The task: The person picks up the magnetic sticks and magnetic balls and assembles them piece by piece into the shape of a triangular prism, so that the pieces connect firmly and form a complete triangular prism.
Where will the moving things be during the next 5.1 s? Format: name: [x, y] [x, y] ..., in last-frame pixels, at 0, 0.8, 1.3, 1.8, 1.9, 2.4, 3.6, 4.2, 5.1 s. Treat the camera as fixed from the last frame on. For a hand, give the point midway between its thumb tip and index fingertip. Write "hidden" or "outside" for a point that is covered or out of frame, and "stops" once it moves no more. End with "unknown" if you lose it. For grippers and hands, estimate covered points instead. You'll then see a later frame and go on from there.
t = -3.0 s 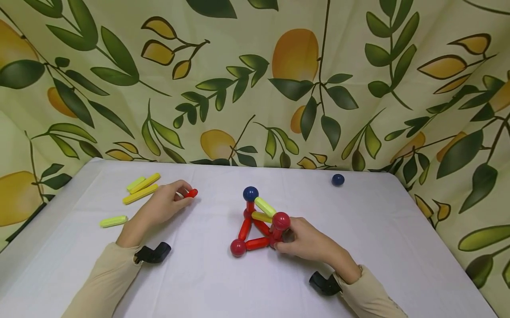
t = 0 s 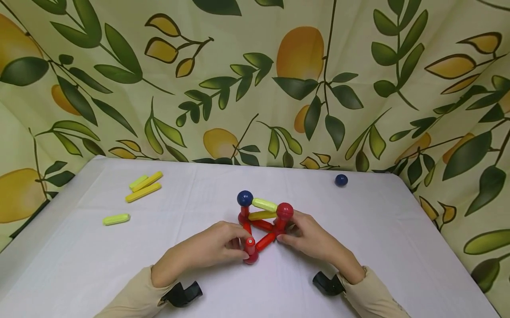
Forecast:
short red magnetic stick: [250, 246] [255, 251] [260, 255] stops
blue magnetic ball: [341, 180] [341, 180] [341, 180] [341, 180] [341, 180] [341, 180] [341, 182] [339, 184] [322, 189]
left hand: [252, 257] [236, 231] [241, 233] stops
right hand: [278, 232] [278, 231] [279, 230] [300, 208] [305, 203] [322, 187] [340, 182] [338, 186] [320, 191]

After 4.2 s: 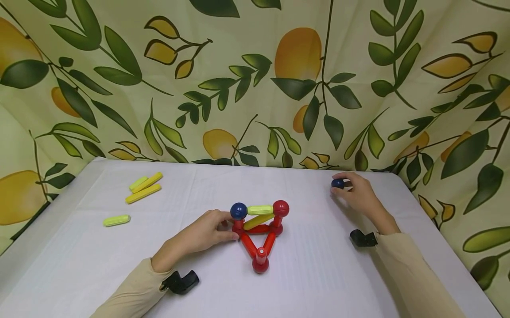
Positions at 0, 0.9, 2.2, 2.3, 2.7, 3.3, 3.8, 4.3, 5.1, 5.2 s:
blue magnetic ball: [338, 184] [321, 188] [268, 235] [264, 238] [260, 244] [262, 243] [261, 244] [265, 237] [270, 237] [270, 237]
left hand: [241, 235] [241, 234] [242, 233] [242, 233] [242, 233] [241, 234] [240, 235] [238, 237] [221, 221] [216, 215]
right hand: [338, 185] [319, 190] [265, 241] [262, 245] [258, 252] [256, 256] [259, 265] [264, 261] stops

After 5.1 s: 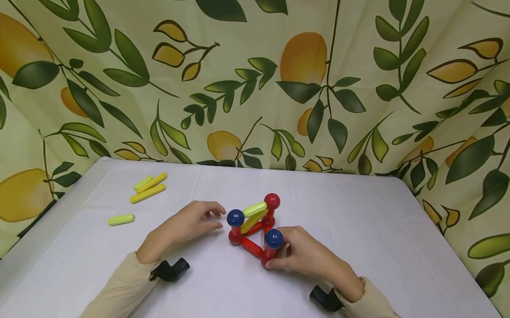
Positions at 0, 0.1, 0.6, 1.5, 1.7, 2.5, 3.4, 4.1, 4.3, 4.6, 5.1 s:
short red magnetic stick: [270, 252] [270, 252] [272, 249] [273, 247] [273, 247] [273, 248] [274, 245] [274, 246] [274, 245] [276, 242] [277, 240]
blue magnetic ball: [274, 238] [274, 239] [276, 235] [277, 233] [277, 233] [277, 233] [278, 231] [278, 231] [278, 230] [280, 228] [281, 226]
long yellow magnetic stick: [148, 193] [148, 193] [148, 193] [148, 193] [155, 190] [162, 200] [198, 212] [210, 215] [214, 213] [220, 212] [221, 198]
left hand: [225, 222] [220, 216] [197, 199] [169, 190] [165, 190] [168, 202] [205, 204] [213, 216] [217, 214] [220, 212] [221, 201]
right hand: [268, 264] [268, 264] [270, 260] [270, 257] [270, 257] [271, 256] [272, 254] [272, 253] [272, 253] [274, 252] [275, 249]

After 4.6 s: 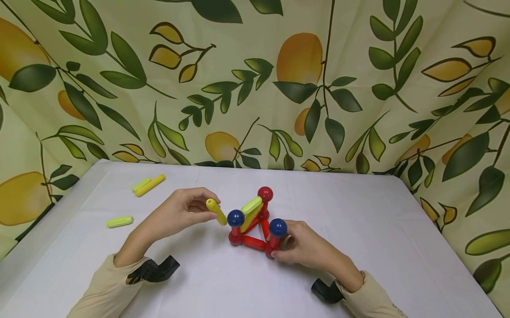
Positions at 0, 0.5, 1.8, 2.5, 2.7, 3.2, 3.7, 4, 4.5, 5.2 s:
long yellow magnetic stick: [217, 211] [218, 198] [254, 230] [256, 231] [256, 232] [254, 233] [254, 232] [254, 232] [255, 234] [257, 236]
left hand: [219, 212] [219, 201] [254, 230] [252, 228] [246, 224] [243, 221] [243, 224] [244, 225] [243, 226] [244, 232]

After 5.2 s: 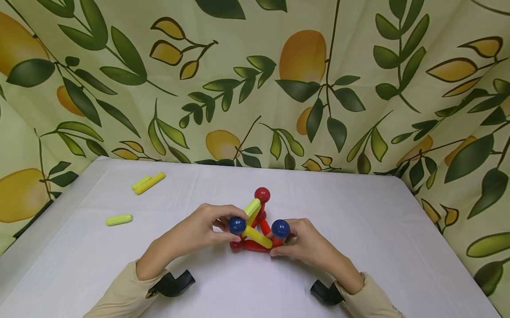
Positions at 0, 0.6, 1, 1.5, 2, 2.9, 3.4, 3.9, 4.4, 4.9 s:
short lime magnetic stick: [119, 219] [119, 219] [119, 219] [119, 219] [119, 219] [119, 219] [126, 220] [150, 217] [173, 217] [204, 213]
left hand: [245, 232] [245, 233] [230, 222] [201, 219] [172, 220] [135, 223] [131, 223] [158, 218] [180, 218] [207, 216]

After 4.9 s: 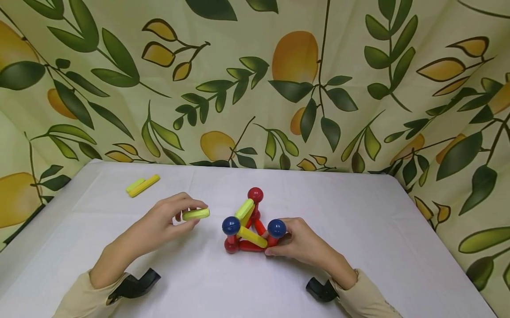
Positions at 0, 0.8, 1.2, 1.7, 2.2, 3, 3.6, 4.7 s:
magnetic stick and ball prism frame: [252, 224] [252, 225] [253, 225] [255, 225] [255, 225] [253, 225] [251, 231] [252, 236]
short red magnetic stick: [273, 240] [273, 240] [273, 240] [273, 241] [273, 241] [272, 243] [260, 256] [245, 266]
blue magnetic ball: [277, 228] [276, 228] [276, 228] [276, 228] [276, 228] [276, 230] [263, 244] [247, 254]
long yellow magnetic stick: [253, 237] [253, 237] [253, 237] [256, 239] [256, 239] [254, 240] [244, 243] [238, 242]
short lime magnetic stick: [196, 214] [225, 211] [242, 216] [253, 225] [254, 227] [253, 228] [244, 230] [239, 231]
left hand: [202, 217] [231, 215] [247, 221] [258, 231] [259, 232] [250, 232] [235, 223] [230, 224]
right hand: [266, 250] [266, 250] [266, 250] [266, 250] [266, 249] [269, 252] [264, 261] [270, 240]

